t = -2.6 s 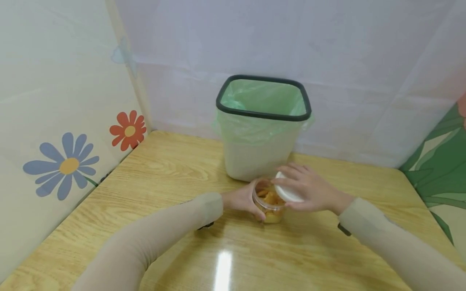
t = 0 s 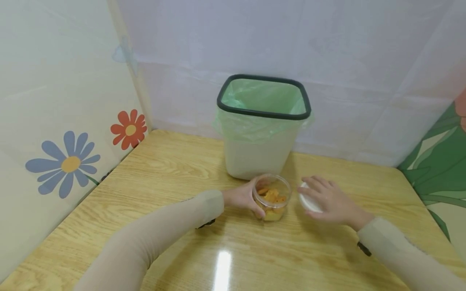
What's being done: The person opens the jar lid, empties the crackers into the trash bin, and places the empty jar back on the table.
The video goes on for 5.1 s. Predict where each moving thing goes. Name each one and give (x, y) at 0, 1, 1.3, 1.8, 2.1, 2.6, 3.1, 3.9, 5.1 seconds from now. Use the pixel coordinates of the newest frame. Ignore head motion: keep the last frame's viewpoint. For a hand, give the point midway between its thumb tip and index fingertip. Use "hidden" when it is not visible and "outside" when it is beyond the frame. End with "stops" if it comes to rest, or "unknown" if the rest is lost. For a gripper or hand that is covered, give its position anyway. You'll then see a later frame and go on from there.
clear plastic jar: (272, 198) (272, 198) (272, 196) (270, 194) (268, 193) (266, 194) (261, 195) (252, 190) (241, 186)
white round jar lid: (312, 199) (312, 207) (312, 207) (313, 208) (313, 208) (314, 208) stops
left hand: (261, 194) (261, 193) (261, 191) (258, 189) (257, 189) (255, 190) (249, 190) (239, 187) (230, 183)
right hand: (293, 201) (290, 208) (291, 208) (291, 207) (291, 207) (291, 208) (291, 206) (302, 174) (311, 134)

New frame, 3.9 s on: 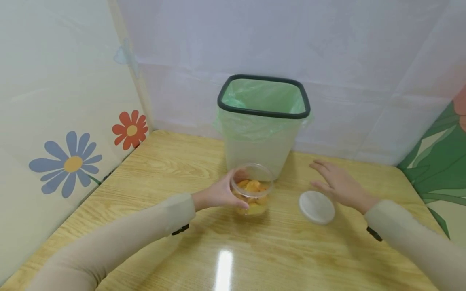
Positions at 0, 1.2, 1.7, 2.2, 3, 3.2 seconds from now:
clear plastic jar: (252, 189) (242, 185) (237, 180) (232, 173) (226, 166) (223, 163)
left hand: (240, 186) (231, 182) (225, 180) (221, 173) (215, 162) (212, 159)
right hand: (302, 173) (310, 133) (309, 116) (308, 103) (298, 100) (299, 96)

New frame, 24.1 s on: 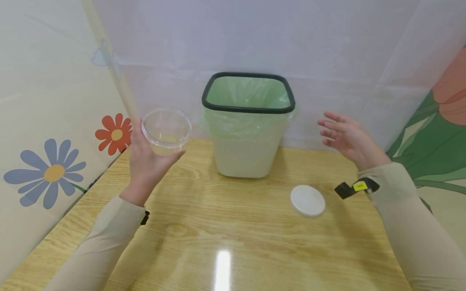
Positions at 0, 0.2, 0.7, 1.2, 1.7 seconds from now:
clear plastic jar: (167, 134) (166, 136) (168, 141) (171, 147) (174, 154)
left hand: (155, 135) (155, 137) (157, 142) (161, 149) (164, 155)
right hand: (314, 117) (315, 118) (317, 122) (317, 128) (318, 133)

